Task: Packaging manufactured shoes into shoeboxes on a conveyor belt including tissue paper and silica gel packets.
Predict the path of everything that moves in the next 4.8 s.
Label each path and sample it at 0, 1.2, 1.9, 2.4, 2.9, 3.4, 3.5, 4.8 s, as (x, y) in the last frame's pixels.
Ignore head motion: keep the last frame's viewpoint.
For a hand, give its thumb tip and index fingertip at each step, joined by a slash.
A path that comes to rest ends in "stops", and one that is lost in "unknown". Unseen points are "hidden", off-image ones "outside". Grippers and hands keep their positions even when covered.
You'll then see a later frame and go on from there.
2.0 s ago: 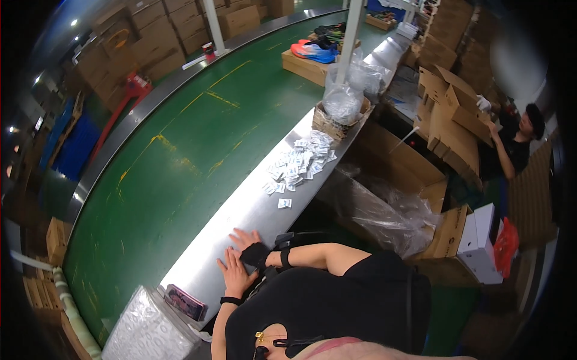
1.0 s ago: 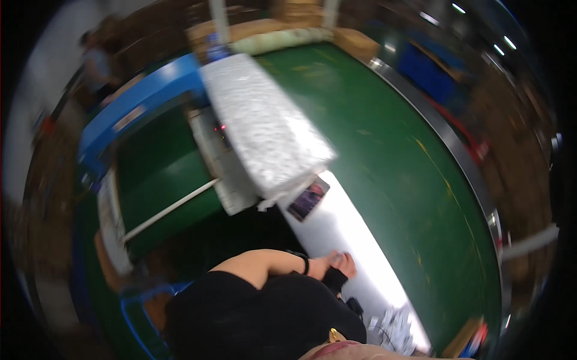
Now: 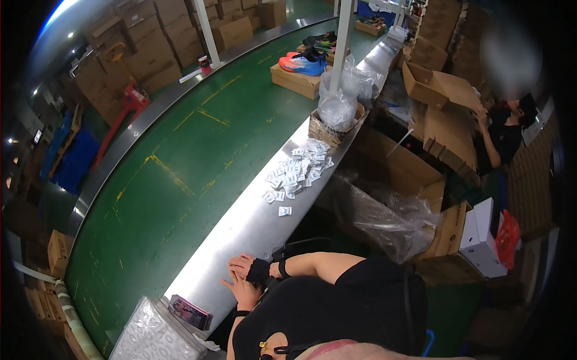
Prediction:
right hand: (236, 274)/(231, 268) (241, 244)/(236, 235) (236, 237)/(236, 232) (239, 238)/(236, 231) (241, 242)/(236, 234) (241, 243)/(236, 234) (243, 242)/(238, 233) (246, 238)/(238, 229)

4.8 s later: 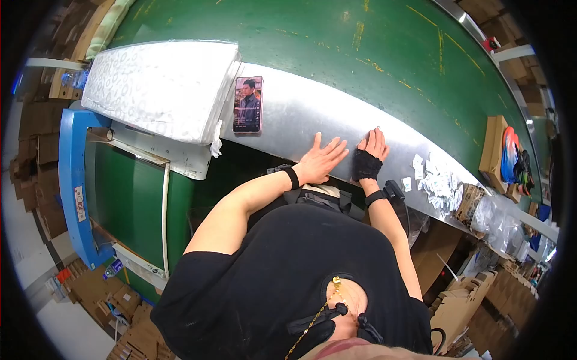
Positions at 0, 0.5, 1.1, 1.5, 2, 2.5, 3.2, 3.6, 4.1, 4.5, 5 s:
right hand: (364, 142)/(372, 131) (365, 143)/(373, 132) (364, 141)/(373, 131) (364, 141)/(372, 131) (363, 141)/(371, 130) (362, 141)/(370, 132) (363, 142)/(371, 132) (363, 140)/(370, 130) (360, 148)/(367, 140) (392, 187)/(398, 183) (403, 136)/(403, 139)

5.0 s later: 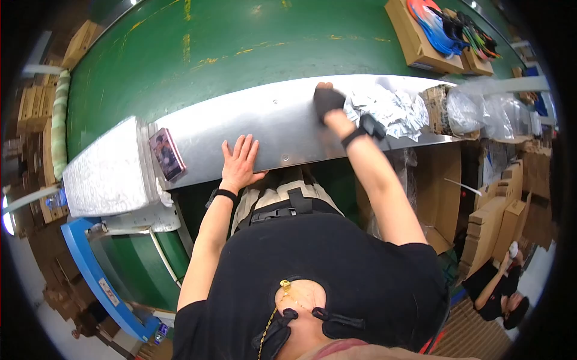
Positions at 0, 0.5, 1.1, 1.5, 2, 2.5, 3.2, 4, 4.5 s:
white silica gel packet: hidden hidden (279, 129) (242, 134) (229, 147) (227, 135) (228, 141) (226, 138) (222, 138)
brown 361 kids shoebox: (417, 40) (417, 40) (417, 40) (401, 26) (406, 35) (282, 37) (198, 49) stops
orange and blue sneaker: (431, 25) (431, 25) (431, 25) (416, 18) (427, 27) (298, 16) (230, 32) (250, 120) (284, 143)
orange and blue sneaker: (447, 24) (447, 24) (447, 24) (432, 14) (442, 22) outside (246, 9) (231, 73) (272, 108)
left hand: (263, 174)/(255, 143) (268, 172)/(260, 141) (271, 121)/(276, 125) (240, 127)/(241, 135) (220, 143)/(225, 150) (221, 131)/(223, 139) (220, 140)/(225, 143) (218, 137)/(222, 141) (213, 138)/(216, 143)
right hand: (319, 89)/(322, 92) (276, 97)/(277, 95) (283, 122)/(283, 121) (405, 52)/(405, 59) (424, 58)/(416, 61) (305, 60)/(306, 64) (250, 20)/outside (289, 94)/(283, 83) (315, 123)/(316, 115)

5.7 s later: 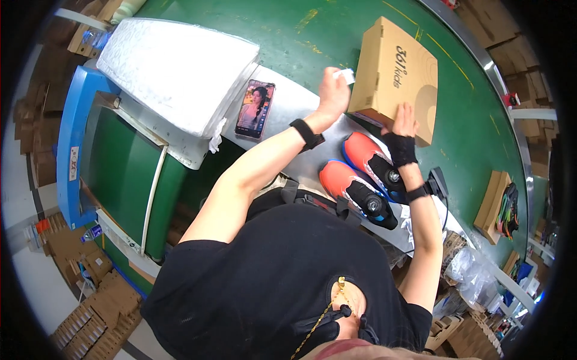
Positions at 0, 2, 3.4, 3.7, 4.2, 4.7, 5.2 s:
white silica gel packet: (345, 76) (367, 85) hidden hidden hidden hidden hidden
brown 361 kids shoebox: (397, 81) (406, 95) (408, 86) stops
orange and blue sneaker: (357, 193) (357, 193) (357, 193) (357, 193) (363, 175) (385, 87) hidden
patterned white tissue sheet: hidden (176, 74) (412, 119) (414, 119) (423, 106) (417, 92) (408, 93)
left hand: (341, 74)/(338, 70) (194, 87)/(188, 84) (329, 60)/(317, 34) (333, 76)/(329, 83) (348, 64)/(346, 64) (357, 32)/(353, 35) (381, 104)/(389, 85)
right hand: (387, 127)/(401, 103) (382, 125)/(381, 115) (479, 200)/(477, 198) (413, 218)/(419, 214) (389, 208)/(395, 208) (389, 100)/(394, 106) (399, 143)/(405, 137)

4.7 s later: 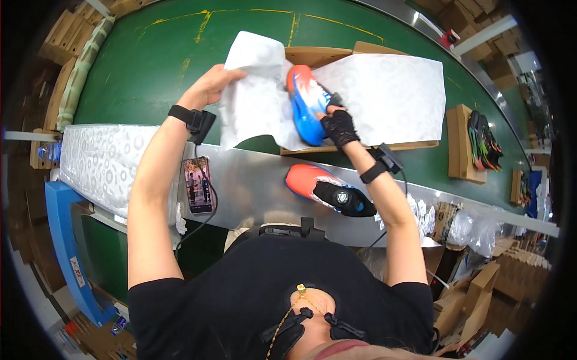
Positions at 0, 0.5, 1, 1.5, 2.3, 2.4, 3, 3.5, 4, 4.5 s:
brown 361 kids shoebox: (347, 97) (347, 97) (347, 97) (347, 97) (320, 92) (322, 88) (293, 91) (299, 93) (322, 138) (317, 166)
orange and blue sneaker: (330, 190) (330, 190) (326, 190) (317, 171) (305, 91) (304, 89) hidden hidden hidden hidden
left hand: (249, 72)/(250, 74) (310, 124)/(312, 100) (319, 184)/(328, 141) (317, 189)/(319, 149) (305, 87)/(301, 98) (301, 94)/(298, 101) (261, 102)/(259, 107) (266, 93)/(266, 101) (297, 130)/(289, 135) (277, 165)/(276, 161)
right hand: (317, 115)/(325, 119) (337, 161)/(340, 153) (355, 213)/(354, 209) (343, 192)/(347, 185) (348, 140)/(341, 140) (348, 136)/(346, 136) (343, 140)/(331, 116) (352, 140)/(340, 114) (304, 186)/(309, 158) (305, 210)/(305, 186)

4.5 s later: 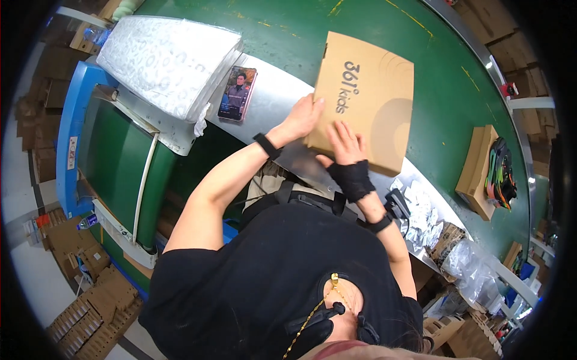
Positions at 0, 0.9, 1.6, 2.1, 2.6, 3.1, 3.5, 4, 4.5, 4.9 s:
brown 361 kids shoebox: (362, 102) (263, 106) (108, 147) (108, 147) (108, 147) hidden hidden hidden hidden hidden
white silica gel packet: hidden hidden hidden hidden (361, 156) (311, 133) (308, 131) (284, 134) (299, 93) hidden
brown 361 kids shoebox: (477, 171) (477, 171) (477, 171) (477, 171) (477, 171) (467, 154) (419, 101) (395, 99) (395, 99) (408, 93)
pair of black and green sneakers: (500, 175) (500, 175) (500, 175) (500, 175) (500, 175) (489, 153) (445, 93) (423, 83) (411, 105) (367, 145)
left hand: (320, 101)/(319, 101) (201, 110)/(217, 109) (186, 95)/(198, 96) (360, 156)/(359, 153) (365, 152)/(359, 158) (315, 136)/(315, 138) (316, 132)/(314, 134) (288, 136)/(290, 137) (305, 81)/(308, 86) (381, 81)/(364, 85)
right hand: (329, 153)/(341, 126) (340, 162)/(345, 144) (393, 183)/(396, 182) (357, 166)/(361, 158) (437, 182)/(440, 182) (448, 160)/(440, 165) (418, 137)/(415, 135) (430, 94)/(442, 94) (420, 159)/(424, 154) (371, 198)/(374, 189)

